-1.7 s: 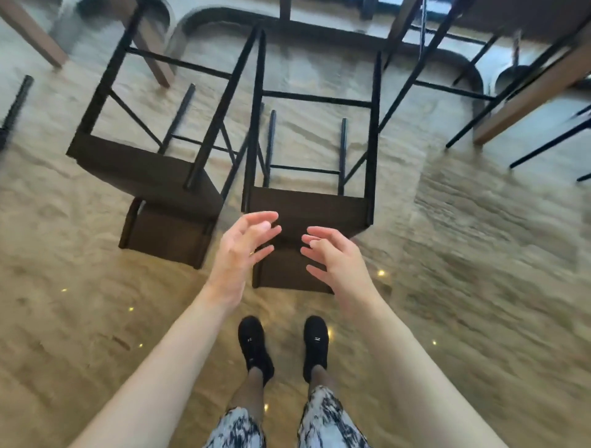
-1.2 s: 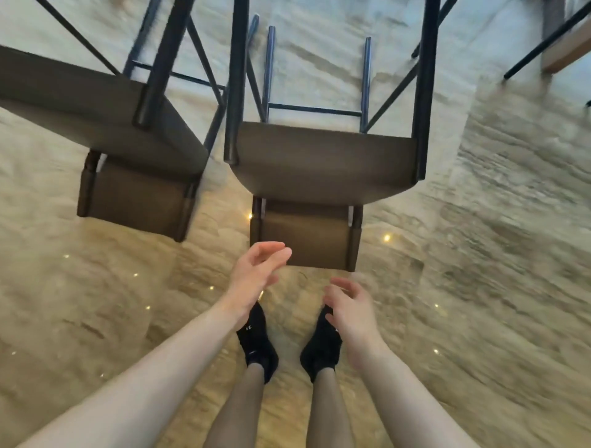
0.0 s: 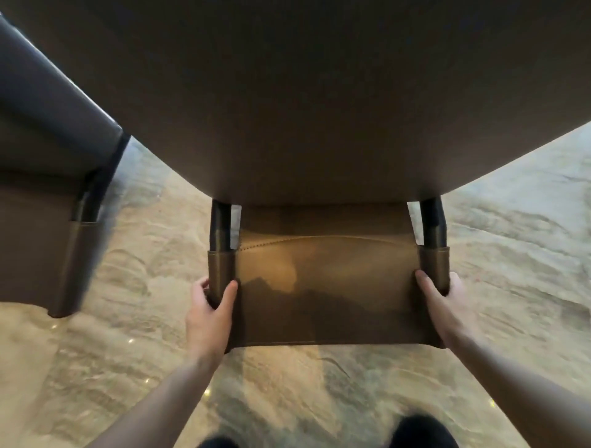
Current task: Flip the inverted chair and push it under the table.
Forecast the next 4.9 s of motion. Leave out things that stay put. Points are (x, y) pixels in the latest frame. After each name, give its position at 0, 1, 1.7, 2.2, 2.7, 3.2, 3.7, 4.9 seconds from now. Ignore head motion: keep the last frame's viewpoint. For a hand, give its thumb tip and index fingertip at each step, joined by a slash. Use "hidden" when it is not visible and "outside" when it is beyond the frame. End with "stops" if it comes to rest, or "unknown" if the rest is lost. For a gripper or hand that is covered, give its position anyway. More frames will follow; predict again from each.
brown leather bar chair with black legs: (319, 120) outside hidden hidden hidden hidden hidden hidden
left hand: (232, 280)/(222, 279) (167, 269)/(161, 291) unknown
right hand: (420, 270)/(426, 285) (472, 271)/(472, 287) unknown

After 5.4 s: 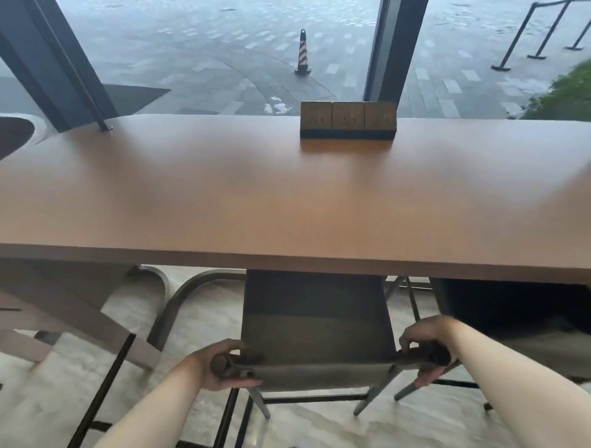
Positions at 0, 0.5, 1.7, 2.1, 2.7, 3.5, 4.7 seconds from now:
brown leather bar chair with black legs: (317, 337) (318, 336) (339, 332) (340, 334) (339, 333) (335, 328) (330, 315)
left hand: (253, 356)/(253, 362) (252, 346)/(251, 338) (273, 309)/(273, 303) (274, 311)/(274, 305) (275, 312)/(276, 306) (279, 276)/(282, 281) (294, 368)/(304, 352)

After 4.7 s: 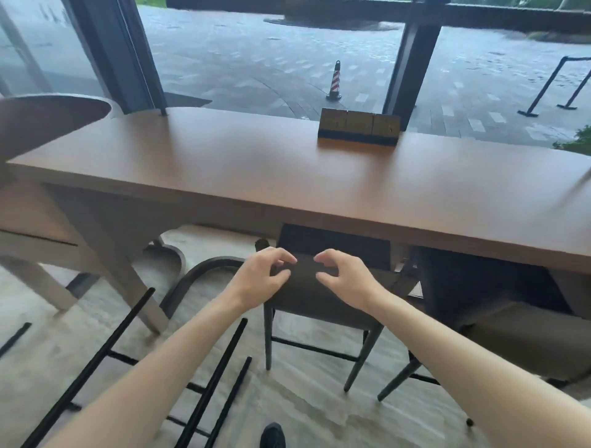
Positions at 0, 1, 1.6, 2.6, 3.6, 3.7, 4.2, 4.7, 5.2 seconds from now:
brown leather bar chair with black legs: (143, 393) (143, 393) (143, 393) (143, 393) (143, 393) (143, 393) (143, 393) (143, 393) outside
right hand: (315, 277)/(312, 263) outside unknown

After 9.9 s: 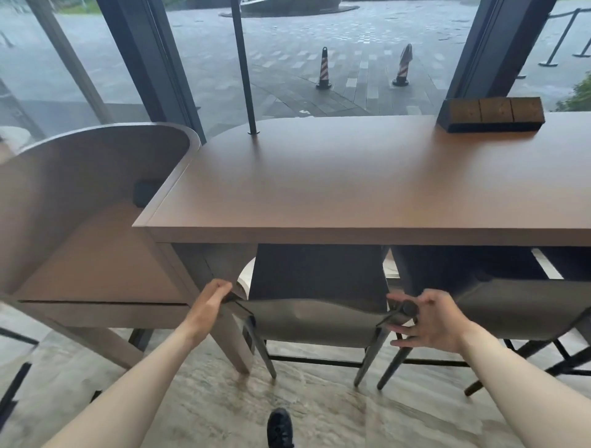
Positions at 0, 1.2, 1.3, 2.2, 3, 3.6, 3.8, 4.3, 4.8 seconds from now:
brown leather bar chair with black legs: (316, 300) (313, 298) (313, 298) (313, 290) (315, 289) (313, 293) (312, 296) (290, 334) (290, 334)
left hand: (231, 284)/(236, 296) (256, 304)/(257, 309) (256, 304)/(257, 307) (258, 297)/(258, 297) (282, 275)/(277, 286) (308, 295)/(313, 289) (302, 303)/(305, 277) (143, 280)/(141, 256) unknown

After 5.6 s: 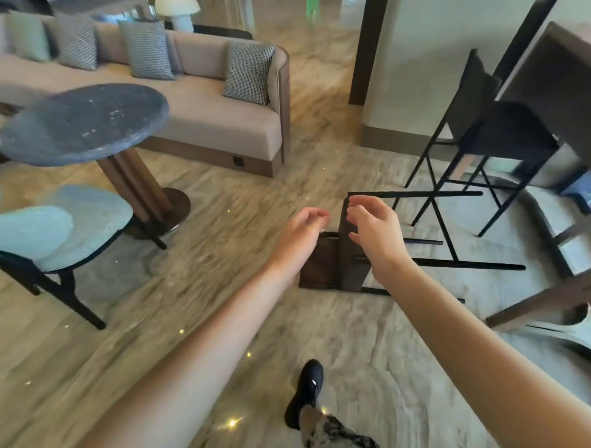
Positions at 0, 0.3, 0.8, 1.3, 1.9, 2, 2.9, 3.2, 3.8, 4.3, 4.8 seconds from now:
brown leather bar chair with black legs: (354, 251) (354, 251) (354, 251) (354, 251) (354, 251) (354, 251) (354, 251) (354, 251) (341, 263) (347, 262) (388, 229)
left hand: (328, 216)/(335, 217) (299, 161)/(307, 160) (279, 131)/(285, 133) (260, 118)/(263, 119) (313, 121)/(315, 124) (317, 123)/(319, 126) (311, 204)/(312, 204) (310, 224)/(309, 224) (312, 241)/(312, 235) (314, 238)/(310, 235) (329, 208)/(325, 207)
right hand: (356, 207)/(348, 198) (312, 158)/(306, 153) (291, 135)/(287, 132) (268, 124)/(268, 122) (320, 128)/(322, 127) (324, 130)/(326, 129) (316, 217)/(316, 220) (304, 245)/(305, 253) (308, 280)/(306, 290) (308, 283)/(305, 289) (323, 253)/(320, 257)

